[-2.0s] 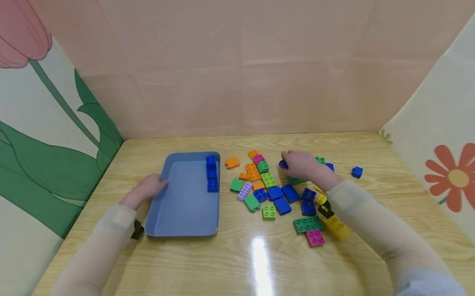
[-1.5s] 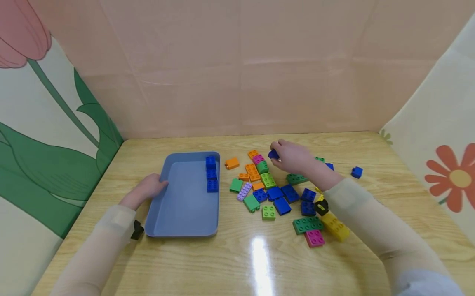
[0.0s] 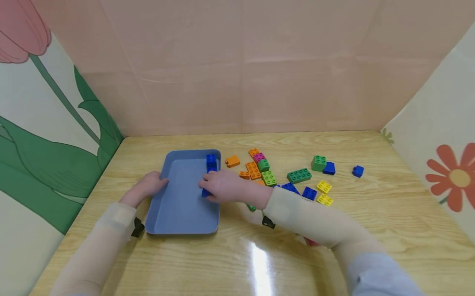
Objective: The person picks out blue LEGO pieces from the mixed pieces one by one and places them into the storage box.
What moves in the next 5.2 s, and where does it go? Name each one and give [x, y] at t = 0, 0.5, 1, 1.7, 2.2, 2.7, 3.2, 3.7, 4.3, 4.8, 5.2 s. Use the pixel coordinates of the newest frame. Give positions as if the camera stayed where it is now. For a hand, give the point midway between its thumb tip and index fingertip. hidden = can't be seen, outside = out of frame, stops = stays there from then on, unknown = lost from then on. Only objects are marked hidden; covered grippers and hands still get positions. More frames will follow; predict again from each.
blue rectangular six-stud brick: [291, 189] [291, 189] [291, 189] [291, 189] [291, 189] [291, 189] [291, 189] [291, 189] [291, 192] [291, 190] [282, 178]
right hand: [217, 194] [218, 199] [219, 199] [222, 195] [241, 181] [267, 180] [296, 186] [302, 192] [303, 192] [304, 191] [291, 181]

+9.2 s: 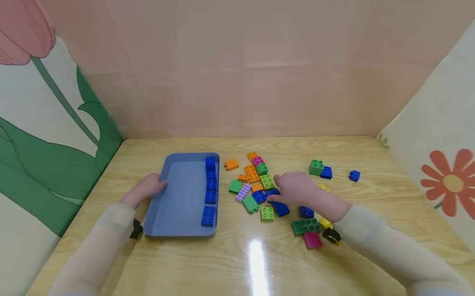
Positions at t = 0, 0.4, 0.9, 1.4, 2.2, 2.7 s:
small blue square brick: [272, 194] [271, 194] [273, 194] [274, 196] [272, 183] [253, 167]
right hand: [287, 194] [285, 198] [288, 200] [289, 197] [284, 184] [263, 171]

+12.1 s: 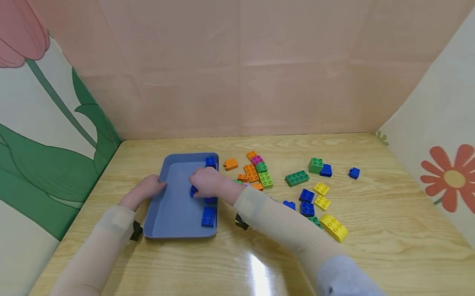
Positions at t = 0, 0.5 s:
right hand: [206, 192] [214, 179]

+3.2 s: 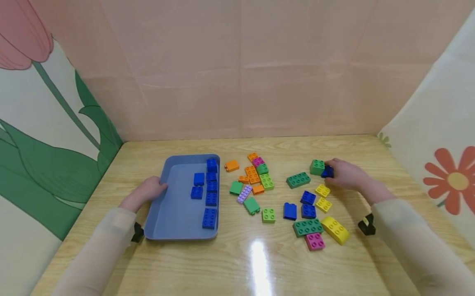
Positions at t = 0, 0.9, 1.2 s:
small blue square brick: [328, 172] [336, 161] [325, 146]
right hand: [337, 172] [347, 161] [334, 147]

